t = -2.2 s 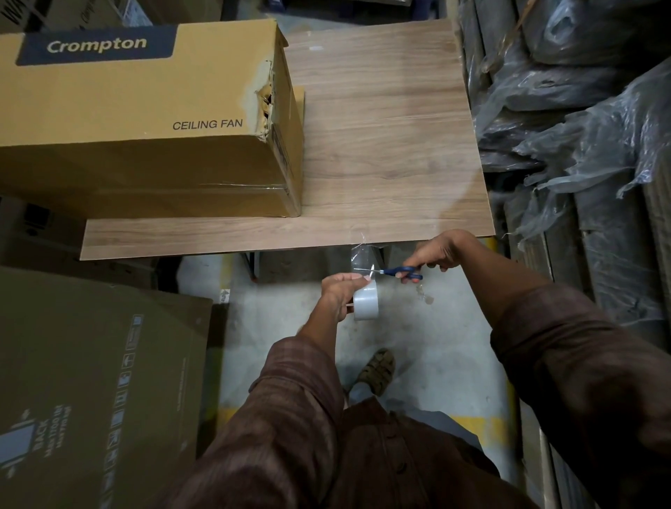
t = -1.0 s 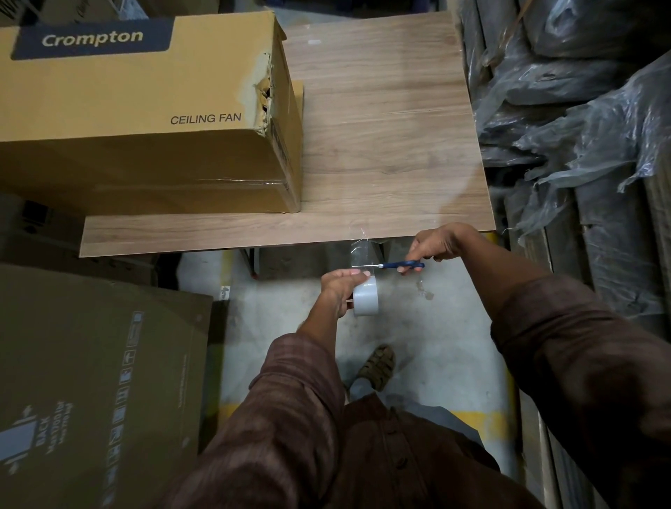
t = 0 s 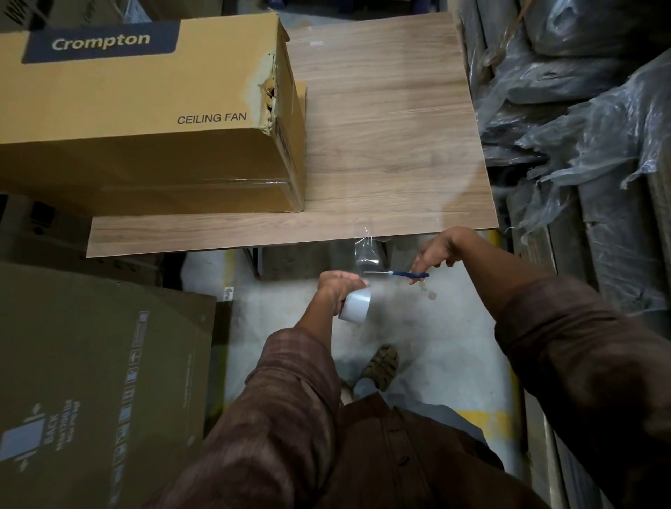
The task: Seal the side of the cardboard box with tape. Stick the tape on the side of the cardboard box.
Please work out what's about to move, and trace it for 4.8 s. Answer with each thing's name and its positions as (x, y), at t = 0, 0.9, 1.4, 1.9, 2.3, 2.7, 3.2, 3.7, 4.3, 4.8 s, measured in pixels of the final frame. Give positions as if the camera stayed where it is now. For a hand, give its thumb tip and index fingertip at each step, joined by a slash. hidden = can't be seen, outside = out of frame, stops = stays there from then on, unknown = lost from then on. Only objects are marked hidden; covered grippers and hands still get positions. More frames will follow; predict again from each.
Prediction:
roll of clear tape: (355, 305) (351, 243) (355, 211) (374, 165) (368, 172) stops
blue-handled scissors: (396, 273) (414, 188) (427, 179) stops
strip of clear tape: (366, 249) (366, 249) (366, 249) (366, 249) (366, 249) (364, 232) (360, 240) (356, 245) (319, 175) (284, 37)
left hand: (369, 285)/(360, 282) (353, 220)/(342, 223) (352, 190)/(333, 183) (327, 195)/(331, 208) (335, 219)/(332, 237) (338, 208)/(338, 232) (325, 182)/(329, 213) (321, 218)/(320, 229) (318, 151)/(348, 197) (247, 32)/(313, 88)
right hand: (412, 283)/(417, 285) (412, 212)/(430, 207) (363, 209)/(370, 218) (381, 173)/(379, 176) (369, 232)/(382, 239) (376, 234)/(374, 236) (371, 223)/(387, 227) (375, 248)/(371, 247) (329, 169)/(326, 161) (309, 29)/(299, 16)

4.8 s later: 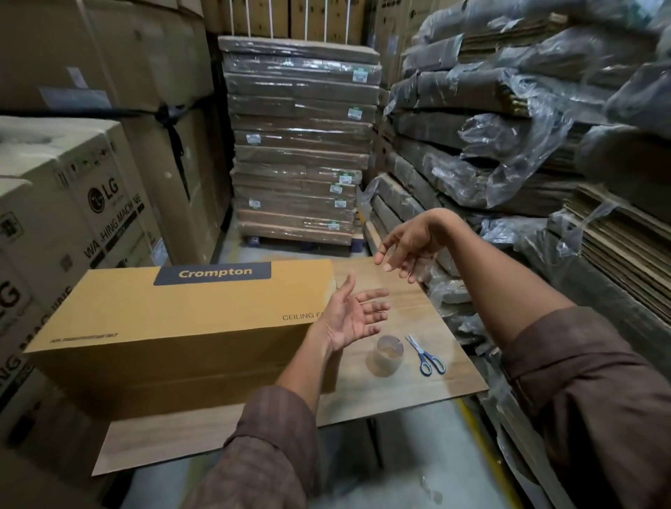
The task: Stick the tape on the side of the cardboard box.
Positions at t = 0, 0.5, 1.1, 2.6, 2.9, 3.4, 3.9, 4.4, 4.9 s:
strip of clear tape: (375, 274) (349, 270) (343, 286) (341, 294) (336, 297) stops
left hand: (356, 272)/(388, 296) (328, 270)/(337, 267) (341, 270)/(343, 267) (332, 279)/(335, 280) (331, 280)/(334, 281) (336, 283)/(335, 281) (336, 296)/(335, 280) (332, 288)/(330, 257) (348, 292)/(335, 263)
right hand: (392, 271)/(380, 265) (359, 262)/(365, 264) (340, 300)/(353, 302) (336, 311)/(348, 312) (336, 312)/(348, 315) (333, 313)/(348, 315) (334, 314)/(342, 320) (334, 314)/(348, 319) (335, 312)/(341, 317)

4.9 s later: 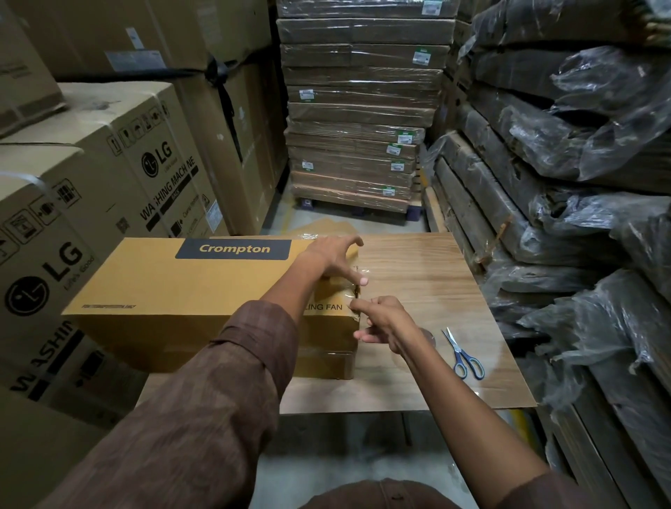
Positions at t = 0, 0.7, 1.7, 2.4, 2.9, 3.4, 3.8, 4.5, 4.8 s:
left hand: (368, 283)/(360, 247) (373, 245)/(357, 245) (362, 287)/(358, 253) (360, 287)/(356, 255) (363, 280)/(355, 255) (360, 270)/(356, 254) (361, 268)/(357, 254) (366, 265)/(356, 253) (367, 265)/(356, 253)
right hand: (348, 305)/(356, 311) (360, 299)/(360, 307) (356, 306)/(359, 318) (346, 313)/(352, 315) (346, 313)/(352, 314) (356, 270)/(350, 298) (352, 298)/(360, 313) (353, 280)/(352, 307) (352, 279)/(351, 309)

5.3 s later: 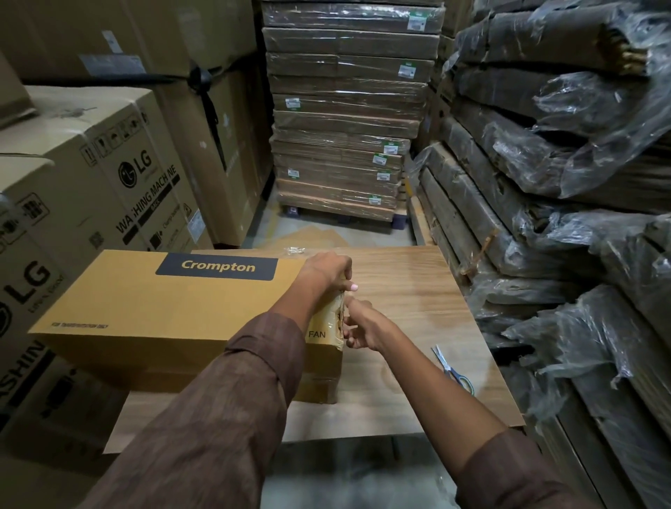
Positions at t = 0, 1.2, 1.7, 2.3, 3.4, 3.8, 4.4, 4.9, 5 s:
strip of clear tape: (337, 318) (340, 312) (338, 312) (340, 313) (340, 321) (338, 320) (334, 326) (309, 362) (301, 366)
left hand: (356, 286)/(346, 274) (348, 277)/(345, 268) (337, 277)/(347, 275) (336, 274)/(347, 273) (352, 301)/(347, 276) (349, 294)/(347, 276) (358, 281)/(332, 229) (348, 292)/(333, 285) (344, 292)/(328, 288)
right hand: (346, 297)/(343, 310) (337, 299)/(363, 301) (341, 284)/(354, 294) (328, 334)/(351, 321) (344, 309)/(349, 332) (337, 322)/(337, 324) (353, 362)/(355, 346) (346, 338)/(323, 371) (341, 341)/(321, 374)

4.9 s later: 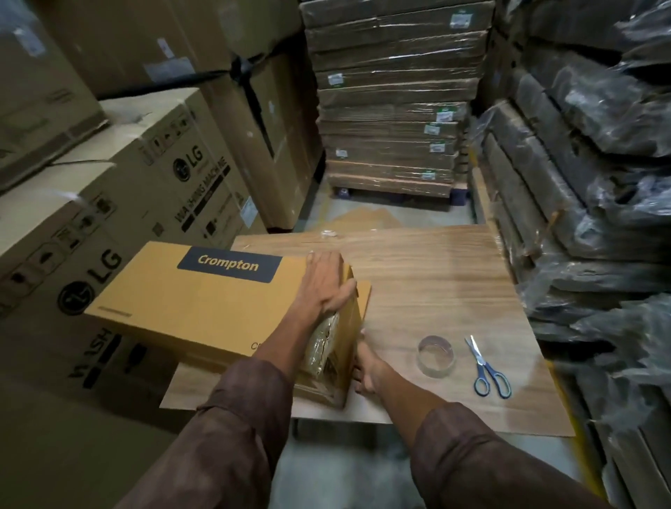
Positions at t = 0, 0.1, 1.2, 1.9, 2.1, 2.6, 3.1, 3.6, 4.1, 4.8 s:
yellow Crompton cardboard box: (231, 315) (229, 315) (303, 271) (273, 300) (273, 298) (275, 301) (275, 297) (274, 298) (281, 274) (296, 281)
strip of clear tape: (322, 346) (312, 349) (242, 339) hidden hidden hidden hidden hidden hidden hidden
left hand: (352, 279)/(339, 271) (344, 280)/(332, 274) (231, 262)/(231, 256) (268, 297)/(253, 286) (297, 324)/(293, 299) (298, 325)/(288, 310) (301, 323)/(287, 316) (241, 312)/(200, 327) (209, 245)/(220, 269) (223, 353)/(243, 360)
right hand: (362, 325)/(342, 355) (356, 328)/(339, 359) (364, 306)/(363, 289) (330, 343)/(327, 337) (331, 343)/(328, 342) (327, 338)/(320, 348) (348, 370)/(337, 346) (322, 350)/(325, 354) (228, 217)/(255, 225) (260, 350)/(275, 307)

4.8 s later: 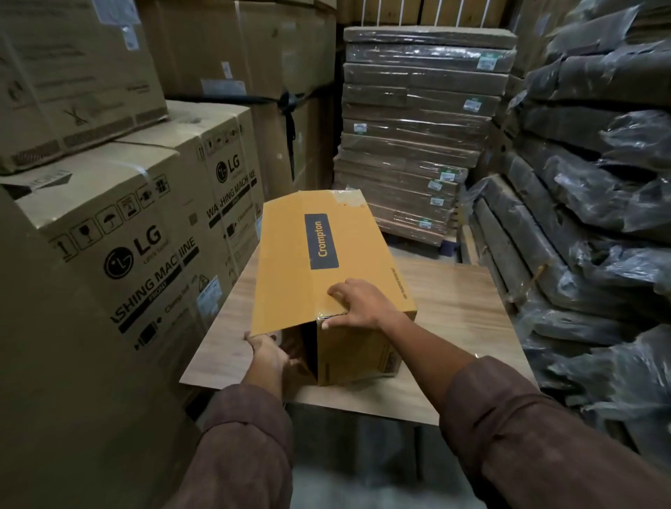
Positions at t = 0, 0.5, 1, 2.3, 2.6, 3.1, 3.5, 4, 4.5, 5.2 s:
yellow Crompton cardboard box: (330, 281) (335, 284) (339, 280) (341, 280) (338, 280) (340, 282) (339, 283) (340, 284) (300, 280) (300, 286)
left hand: (269, 330)/(279, 342) (283, 273)/(271, 276) (328, 278)/(337, 273) (323, 279)/(336, 273) (325, 278)/(336, 273) (326, 279)/(336, 275) (327, 278)/(337, 274) (318, 282)/(309, 254) (307, 268)/(282, 261) (301, 316)/(308, 256)
right hand: (322, 322)/(331, 291) (333, 301)/(335, 283) (344, 312)/(347, 275) (311, 328)/(326, 282) (349, 323)/(356, 287) (329, 328)/(352, 284) (373, 321)/(363, 297) (370, 293)/(396, 281) (299, 318)/(308, 292) (316, 312)/(324, 272)

